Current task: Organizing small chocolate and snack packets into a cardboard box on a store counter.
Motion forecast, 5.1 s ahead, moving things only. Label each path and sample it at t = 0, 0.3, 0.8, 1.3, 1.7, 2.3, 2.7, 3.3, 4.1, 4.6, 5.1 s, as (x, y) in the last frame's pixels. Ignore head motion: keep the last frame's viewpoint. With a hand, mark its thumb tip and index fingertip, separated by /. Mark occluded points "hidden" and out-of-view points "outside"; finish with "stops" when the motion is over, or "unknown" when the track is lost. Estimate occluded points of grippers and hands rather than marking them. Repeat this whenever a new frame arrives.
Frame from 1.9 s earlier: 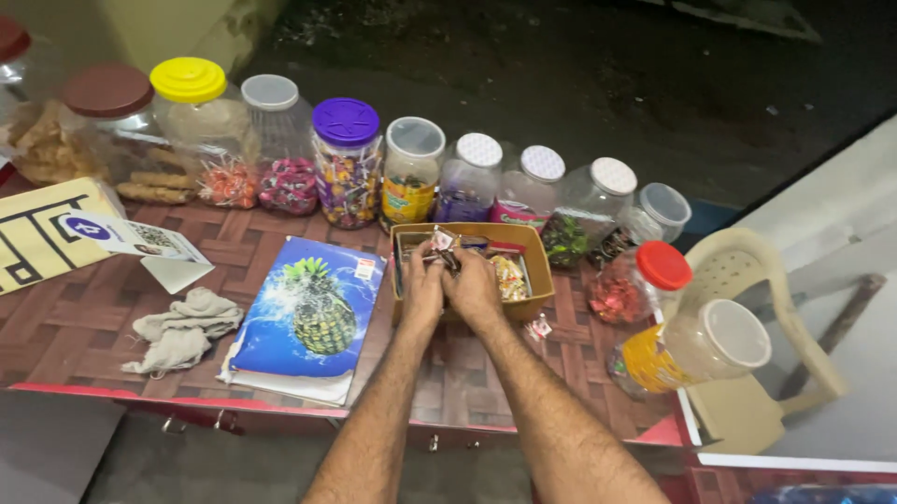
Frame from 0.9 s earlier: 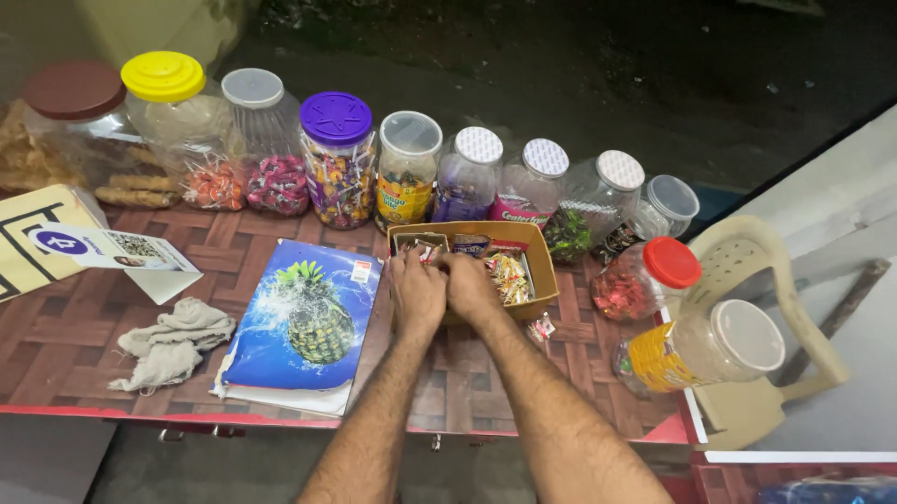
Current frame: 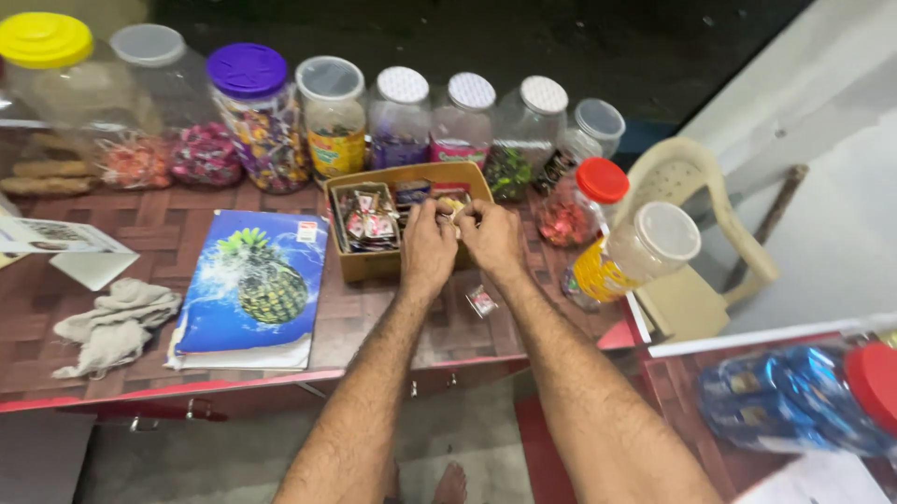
small pink and white sachet: (482, 301) (482, 301) (493, 249) (492, 251) (484, 275) (479, 282) (478, 272) (459, 239) (371, 207) (356, 205) (357, 215)
left hand: (444, 220)/(443, 212) (483, 261)/(477, 256) (476, 299)/(473, 269) (472, 291)/(472, 279) (474, 290)/(471, 285) (463, 286)/(459, 273) (453, 277)/(463, 278) (445, 229)/(445, 223) (362, 212)/(361, 205) (352, 207)/(350, 200) (363, 218)/(356, 201)
right hand: (463, 214)/(463, 214) (493, 255)/(492, 249) (485, 281)/(477, 261) (481, 279)/(478, 271) (484, 275)/(479, 264) (481, 287)/(485, 278) (486, 268)/(482, 251) (453, 231)/(470, 221) (403, 207)/(397, 199) (384, 220)/(378, 205) (379, 222)/(372, 203)

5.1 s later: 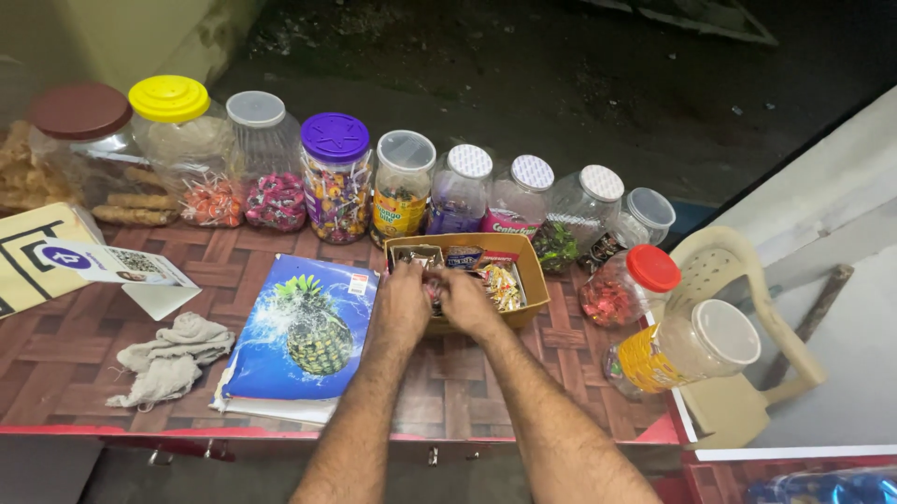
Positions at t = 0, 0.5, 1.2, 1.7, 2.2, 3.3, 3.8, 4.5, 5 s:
cardboard box of snack packets: (467, 281) (467, 281) (467, 281) (467, 281) (467, 281) (471, 358) (458, 387) (482, 411) (487, 432)
left hand: (424, 286)/(419, 270) (429, 298)/(431, 280) (432, 309)/(432, 288) (418, 307)/(418, 288) (414, 322)/(424, 307) (429, 378)/(427, 344) (431, 438)/(406, 390) (438, 440)/(407, 403) (440, 467)/(406, 440)
right hand: (437, 291)/(432, 272) (443, 307)/(437, 273) (442, 314)/(440, 286) (446, 318)/(451, 288) (460, 324)/(453, 310) (473, 405)/(481, 390) (488, 433)/(505, 414) (538, 473)/(553, 437) (540, 487)/(557, 488)

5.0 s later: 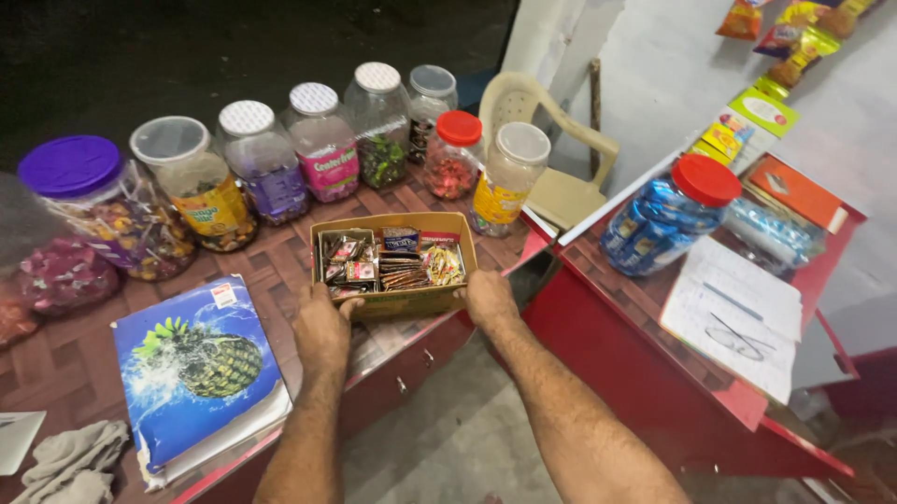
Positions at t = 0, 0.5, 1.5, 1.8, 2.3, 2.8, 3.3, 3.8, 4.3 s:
cardboard box of snack packets: (394, 265) (500, 289) (775, 435) (698, 391) (475, 342) (279, 381) outside outside outside
left hand: (361, 299)/(325, 292) (462, 327)/(429, 313) (714, 447)/(683, 411) (642, 414)/(613, 384) (431, 392)/(396, 381) (224, 468)/(176, 481) outside outside outside
right hand: (454, 294)/(469, 292) (566, 338)/(585, 329) outside (774, 472)/(803, 464) (549, 383)/(564, 364) (367, 397)/(379, 366) (233, 485)/(237, 448) outside outside

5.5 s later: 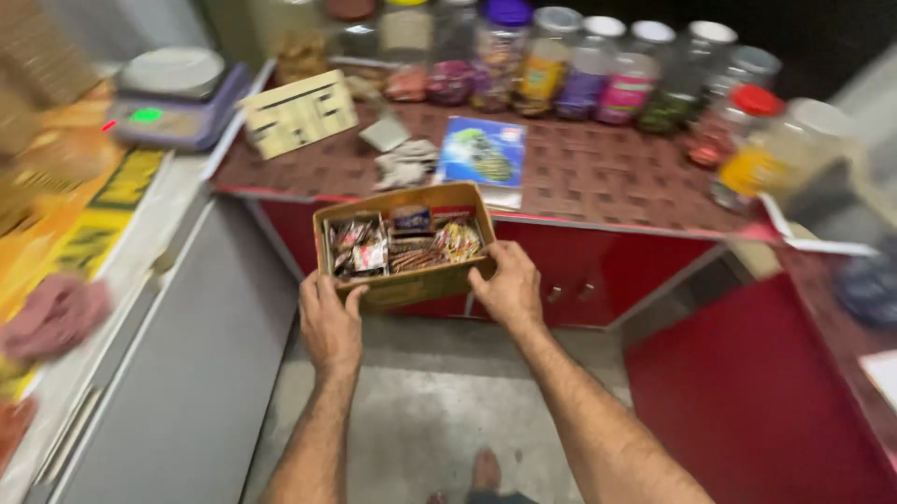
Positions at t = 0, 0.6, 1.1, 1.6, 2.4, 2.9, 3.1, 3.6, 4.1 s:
cardboard box of snack packets: (405, 244) (615, 324) outside outside outside outside outside outside outside
left hand: (365, 286)/(335, 285) (551, 352)/(528, 339) (802, 482)/(771, 447) outside outside outside outside outside outside
right hand: (473, 270)/(485, 250) (691, 387)/(706, 374) outside outside outside outside outside outside outside

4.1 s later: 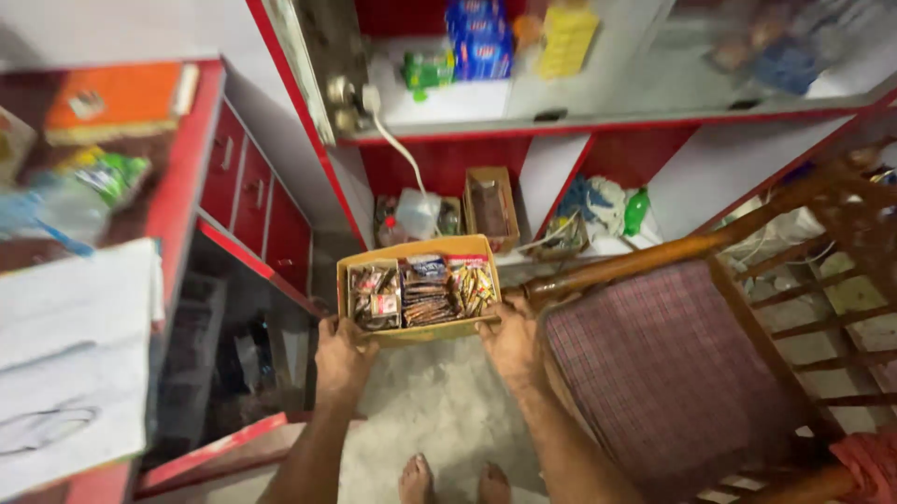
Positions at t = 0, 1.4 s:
cardboard box of snack packets: (419, 290) (421, 317)
right hand: (479, 325)/(486, 312) (462, 327)/(460, 309)

